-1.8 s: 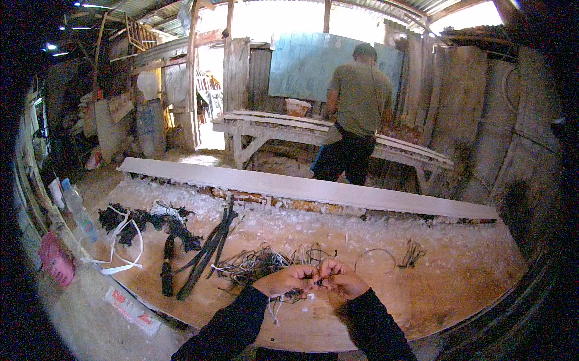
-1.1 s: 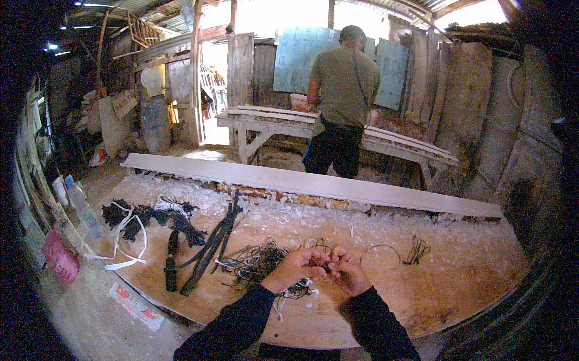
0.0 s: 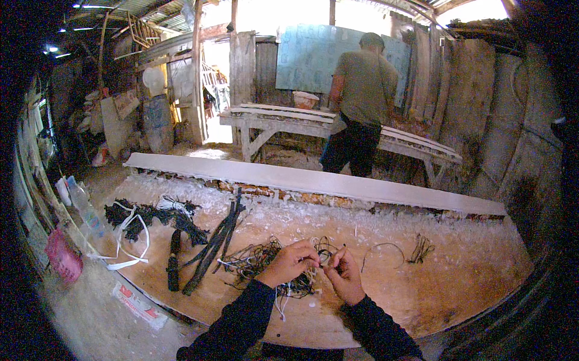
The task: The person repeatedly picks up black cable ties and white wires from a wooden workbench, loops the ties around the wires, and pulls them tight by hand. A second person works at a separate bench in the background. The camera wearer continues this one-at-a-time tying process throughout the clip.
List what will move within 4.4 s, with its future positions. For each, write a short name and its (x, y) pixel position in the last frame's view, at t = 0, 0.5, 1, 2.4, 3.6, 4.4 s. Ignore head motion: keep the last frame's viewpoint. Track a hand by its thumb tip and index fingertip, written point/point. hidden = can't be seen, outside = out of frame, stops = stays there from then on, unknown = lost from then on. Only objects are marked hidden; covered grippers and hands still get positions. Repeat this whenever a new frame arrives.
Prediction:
small hank of thin black wire: (324, 260) (323, 256) (330, 251) (314, 254) (314, 249) (329, 254)
left hand: (316, 264)/(315, 262) (320, 263)/(321, 243) (316, 260)/(320, 244) (302, 240)/(300, 246) (295, 240)/(295, 237) (317, 256)/(316, 252)
right hand: (324, 268)/(332, 265) (338, 257)/(337, 248) (339, 254)/(341, 241) (329, 264)/(332, 254) (336, 262)/(333, 259) (328, 260)/(335, 258)

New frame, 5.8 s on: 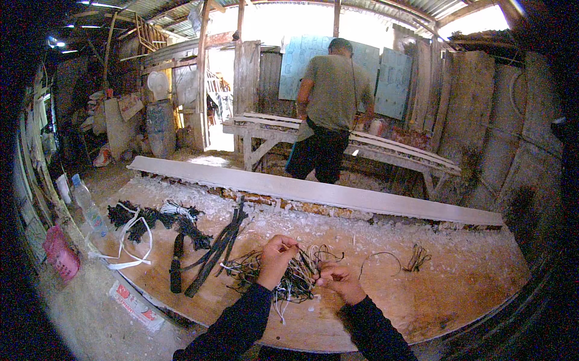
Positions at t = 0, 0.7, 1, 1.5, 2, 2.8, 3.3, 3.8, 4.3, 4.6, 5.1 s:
small hank of thin black wire: (308, 263) (332, 267) (324, 256) (303, 265) (319, 261) (329, 266) (301, 266) (303, 265) (320, 259) (332, 271) (326, 259)
left hand: (296, 248)/(295, 245) (321, 277)/(322, 278) (309, 255)/(304, 257) (292, 244)/(289, 241) (310, 257)/(308, 257) (327, 279)/(320, 279) (293, 245)/(288, 246) (296, 246)/(292, 246) (315, 260)/(311, 261) (330, 287)/(322, 288) (321, 267)/(314, 268)
right hand: (318, 282)/(318, 283) (340, 259)/(346, 258) (339, 259)/(342, 256) (317, 283)/(313, 280) (323, 273)/(328, 271) (338, 255)/(339, 252) (313, 283)/(309, 281) (312, 286)/(309, 283) (326, 265)/(330, 263) (339, 260)/(342, 257) (336, 260)/(338, 257)

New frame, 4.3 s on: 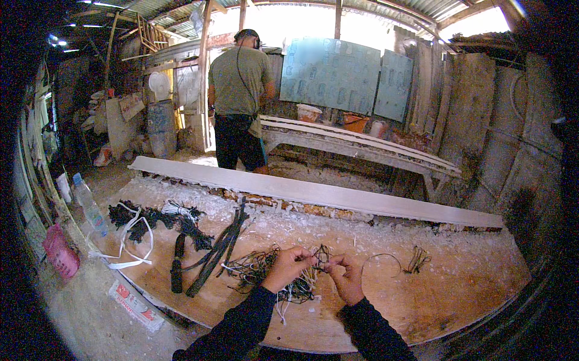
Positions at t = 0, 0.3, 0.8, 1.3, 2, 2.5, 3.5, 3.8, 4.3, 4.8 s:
small hank of thin black wire: (321, 260) (333, 271) (327, 260) (308, 256) (306, 271) (307, 272) (344, 271) (324, 253) (293, 273) (299, 273)
left hand: (315, 261)/(312, 262) (331, 288)/(323, 289) (322, 268)/(315, 269) (295, 244)/(292, 245) (302, 253)/(299, 250) (304, 257)/(303, 251) (343, 291)/(334, 293) (309, 253)/(306, 252) (293, 247)/(291, 247) (302, 252)/(301, 250)
right hand: (327, 266)/(331, 264) (340, 261)/(342, 258) (337, 261)/(338, 258) (322, 271)/(322, 270) (310, 293)/(309, 287) (307, 293)/(310, 289) (344, 254)/(348, 246) (344, 254)/(343, 253) (297, 297)/(294, 292) (298, 299)/(297, 294)

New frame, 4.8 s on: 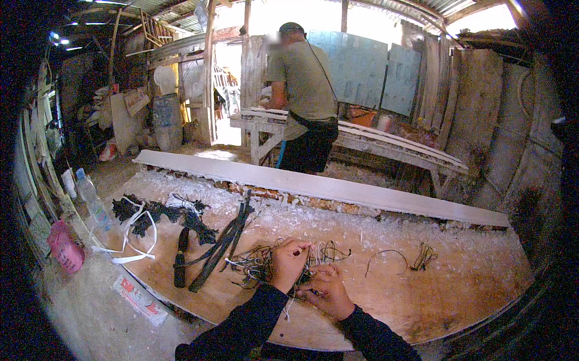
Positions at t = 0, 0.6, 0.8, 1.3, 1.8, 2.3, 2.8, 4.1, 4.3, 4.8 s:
small hank of thin black wire: (304, 269) (339, 259) (348, 267) (337, 251) (300, 265) (305, 270) (343, 264) (314, 253) (307, 254) (305, 255)
left hand: (307, 247)/(307, 244) (328, 263)/(330, 263) (341, 285)/(342, 287) (320, 255)/(320, 249) (296, 242)/(292, 241) (306, 247)/(307, 245) (336, 278)/(336, 279) (297, 238)/(296, 244) (291, 233)/(292, 239) (290, 232)/(291, 235)
right hand: (302, 296)/(302, 290) (345, 256)/(352, 259) (352, 249)/(360, 252) (349, 251)/(352, 250) (305, 289)/(303, 284) (305, 292)/(305, 289) (350, 256)/(353, 257) (330, 266)/(335, 265) (322, 269)/(327, 269) (314, 276)/(319, 279)

